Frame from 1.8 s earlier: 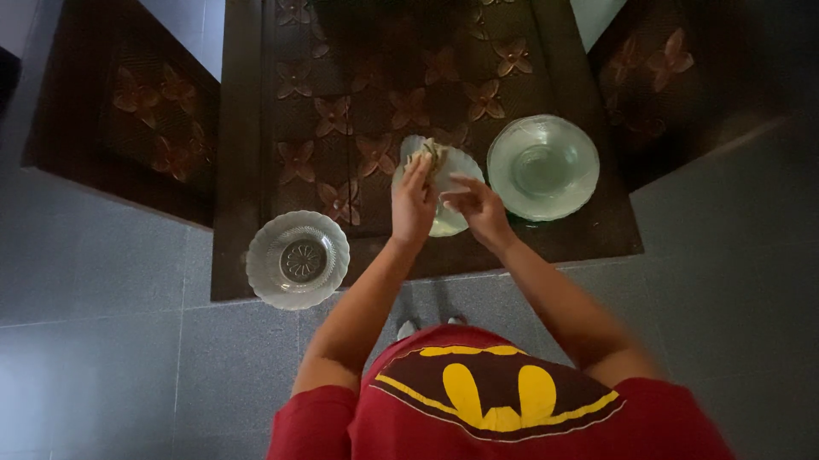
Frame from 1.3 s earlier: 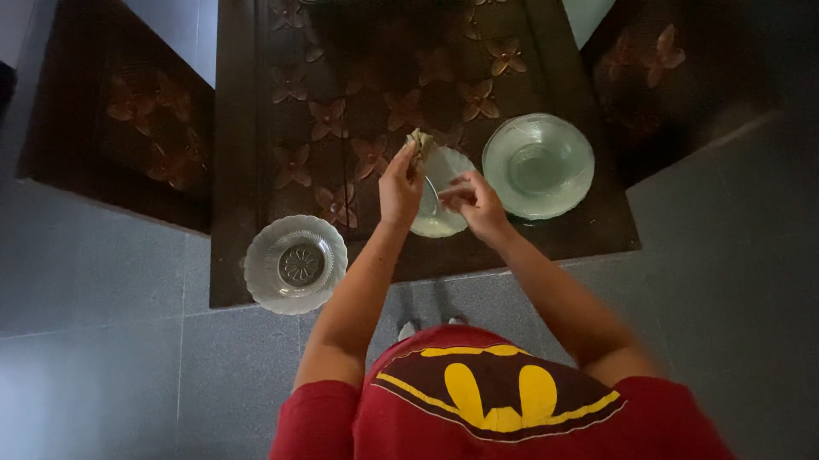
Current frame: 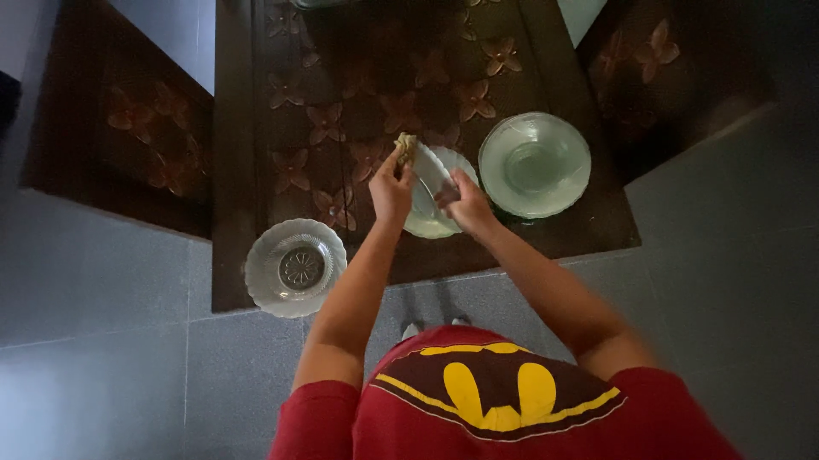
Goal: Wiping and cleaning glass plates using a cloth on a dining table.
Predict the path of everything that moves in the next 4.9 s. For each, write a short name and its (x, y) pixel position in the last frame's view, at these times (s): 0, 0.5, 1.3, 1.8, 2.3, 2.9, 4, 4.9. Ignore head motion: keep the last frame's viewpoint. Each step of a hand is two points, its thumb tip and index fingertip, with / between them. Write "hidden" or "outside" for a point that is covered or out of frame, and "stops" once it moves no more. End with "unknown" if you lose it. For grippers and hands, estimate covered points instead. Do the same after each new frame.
beige wiping cloth: (406, 146) (418, 152) (405, 143) (428, 161) (406, 143) (434, 167) (420, 148) (411, 153)
left hand: (407, 166)/(401, 147) (423, 176)/(414, 150) (408, 168)/(402, 144) (430, 185)/(426, 158) (406, 164)/(400, 142) (438, 189)/(436, 161) (423, 175)/(419, 151) (407, 167)/(403, 140)
right hand: (451, 206)/(447, 184) (434, 190)/(428, 183) (430, 201)/(431, 187) (444, 205)/(440, 189) (444, 211)/(441, 198) (437, 190)/(434, 179) (440, 202)/(438, 196) (437, 211)/(437, 190)

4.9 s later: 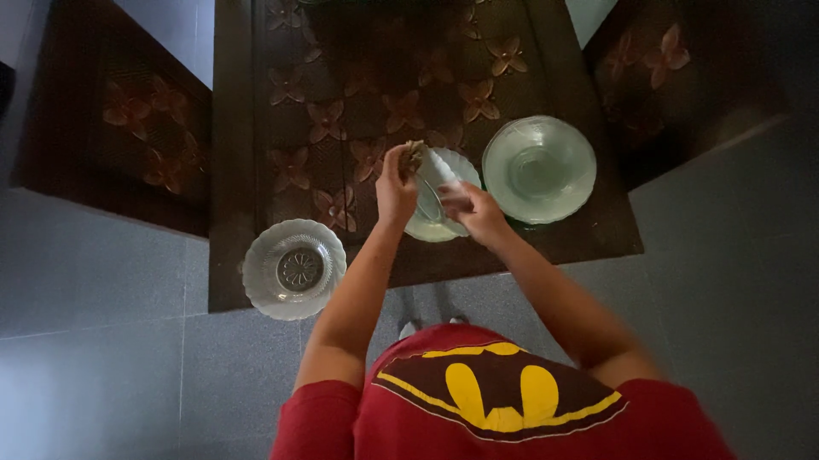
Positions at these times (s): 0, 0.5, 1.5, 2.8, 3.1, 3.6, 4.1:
clear scalloped glass plate: (434, 183) (442, 185) (442, 188) (449, 183) (441, 186) (444, 185) (451, 185)
beige wiping cloth: (413, 156) (423, 157) (423, 162) (438, 160) (415, 157) (420, 150) (423, 143)
left hand: (410, 170)/(406, 143) (436, 168)/(417, 144) (426, 176)/(416, 144) (443, 184)/(447, 155) (414, 157)/(412, 141) (423, 174)/(426, 143) (433, 174)/(441, 141)
right hand: (439, 215)/(439, 194) (457, 216)/(446, 193) (455, 216)/(444, 193) (454, 214)/(444, 195) (456, 229)/(448, 203) (454, 225)/(448, 204) (457, 219)/(450, 195)

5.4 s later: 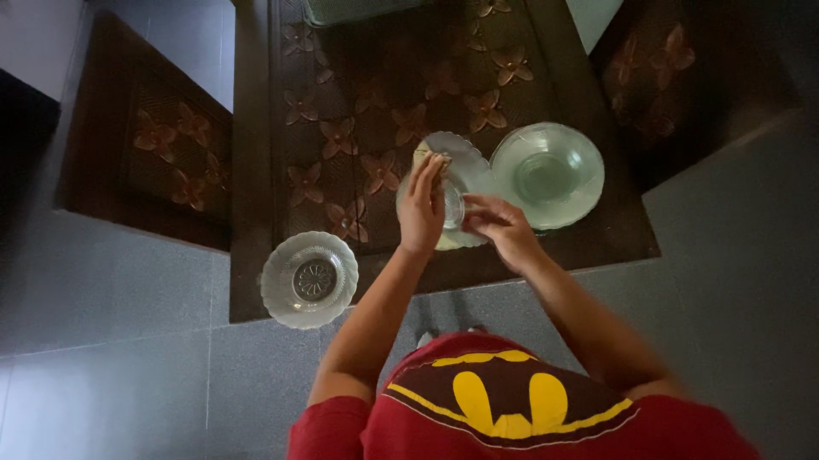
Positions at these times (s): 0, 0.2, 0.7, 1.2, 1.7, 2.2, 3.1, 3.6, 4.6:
beige wiping cloth: (429, 160) (419, 153) (404, 170) (410, 174) (410, 175) (410, 178) (407, 181) (404, 184) (432, 181)
left hand: (436, 184)/(439, 156) (426, 176)/(426, 149) (409, 178)/(402, 160) (422, 200)/(423, 173) (420, 195)/(418, 166) (425, 201)/(424, 173) (419, 197)/(418, 174) (421, 201)/(422, 181) (435, 196)/(437, 168)
right hand: (469, 221)/(464, 195) (471, 220)/(472, 194) (480, 220)/(479, 192) (486, 212)/(484, 184) (486, 206)/(487, 181) (484, 207)/(485, 179) (484, 207)/(487, 178) (487, 203)/(490, 176) (484, 211)/(483, 183)

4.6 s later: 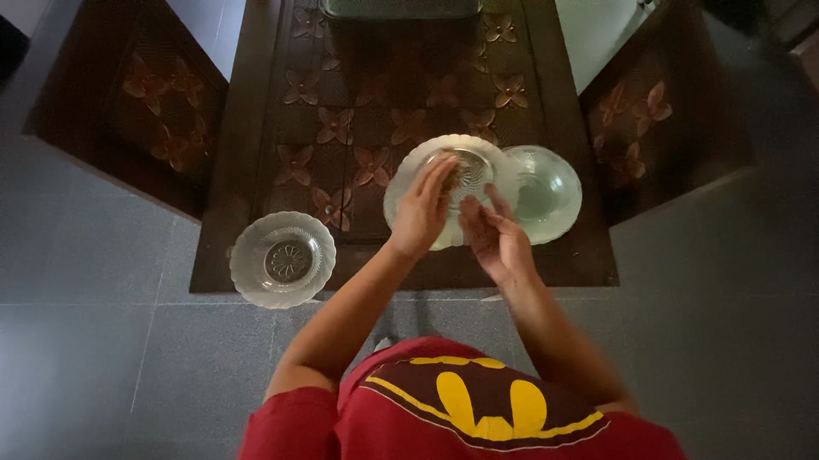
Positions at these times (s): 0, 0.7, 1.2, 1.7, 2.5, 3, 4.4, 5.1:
clear scalloped glass plate: (458, 181) (457, 192) (446, 197) (428, 197) (431, 193) (419, 191) stops
beige wiping cloth: (447, 172) (443, 178) (429, 187) (435, 188) (428, 204) (460, 199) (471, 184) (447, 209)
left hand: (446, 188)/(455, 160) (416, 170)/(388, 168) (390, 174)/(404, 180) (431, 182)/(407, 185) (383, 187)/(402, 190) (361, 185)/(381, 186) (363, 191)/(387, 193) (368, 190)/(392, 190)
right hand: (486, 212)/(488, 186) (493, 215)/(492, 191) (490, 209)/(500, 190) (445, 192)/(457, 198) (436, 231)/(413, 207) (454, 227)/(449, 200) (471, 204)/(465, 181) (441, 237)/(434, 215)

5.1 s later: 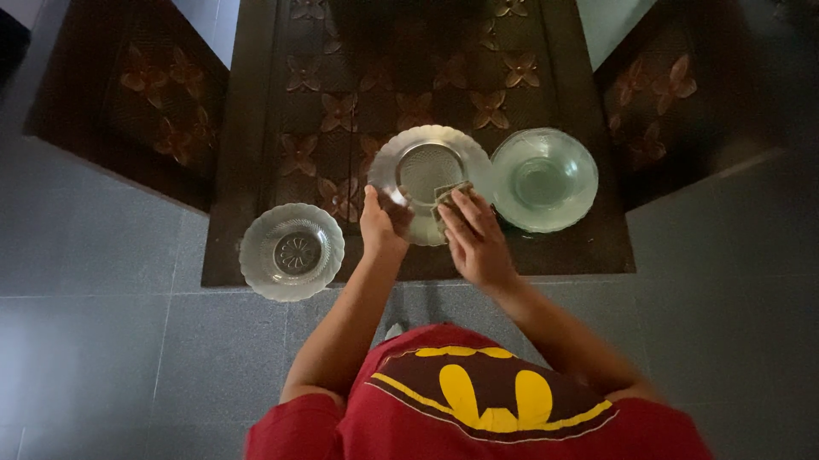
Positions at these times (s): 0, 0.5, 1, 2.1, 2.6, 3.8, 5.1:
clear scalloped glass plate: (429, 183) (435, 188) (438, 190) (442, 194) (445, 201) (444, 197) (446, 205)
beige wiping cloth: (452, 201) (479, 175) (480, 170) (474, 174) (480, 168) (495, 168) (483, 166)
left hand: (371, 182)/(395, 180) (374, 182)/(396, 182) (375, 184)/(399, 192) (380, 181)/(402, 199) (386, 186)/(407, 201) (387, 184)/(410, 199) (398, 186)/(421, 203)
right hand: (447, 229)/(439, 207) (483, 194)/(475, 169) (479, 192)/(473, 169) (476, 196)/(469, 175) (483, 183)/(477, 163) (498, 180)/(494, 162) (483, 179)/(477, 161)

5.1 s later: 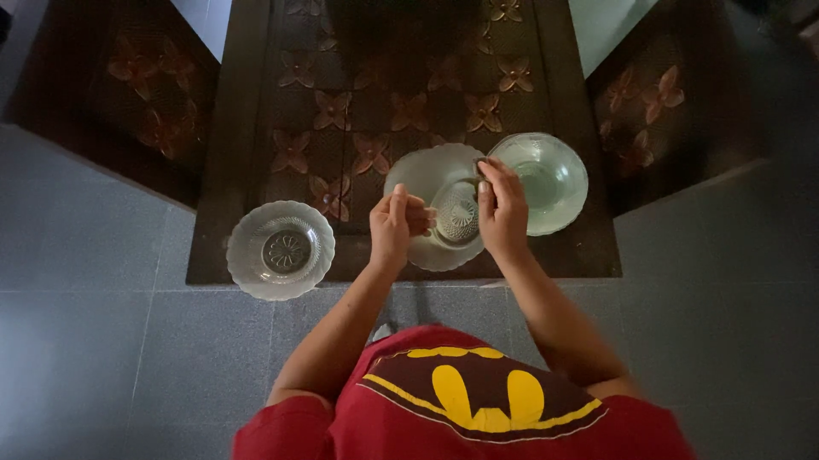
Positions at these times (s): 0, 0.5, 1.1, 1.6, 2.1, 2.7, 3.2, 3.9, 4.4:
clear scalloped glass plate: (445, 207) (446, 204) (446, 209) (448, 210) (446, 210) (445, 202) (441, 202) (437, 198) (430, 192)
beige wiping cloth: (484, 169) (475, 166) (449, 178) (469, 173) (449, 177) (449, 181) (460, 180) (431, 201) (434, 198)
left hand: (398, 186)/(420, 204) (399, 184)/(419, 202) (410, 188)/(430, 204) (405, 186)/(424, 204) (408, 186)/(427, 203) (399, 183)/(421, 197) (391, 183)/(412, 201) (392, 187)/(406, 188) (378, 178)/(386, 181)
right hand: (484, 182)/(478, 164) (472, 182)/(468, 163) (442, 206)/(434, 188) (468, 186)/(464, 169) (440, 205)/(435, 187) (443, 212)/(434, 191) (453, 204)/(447, 183) (426, 233)/(417, 217) (431, 231)/(420, 216)

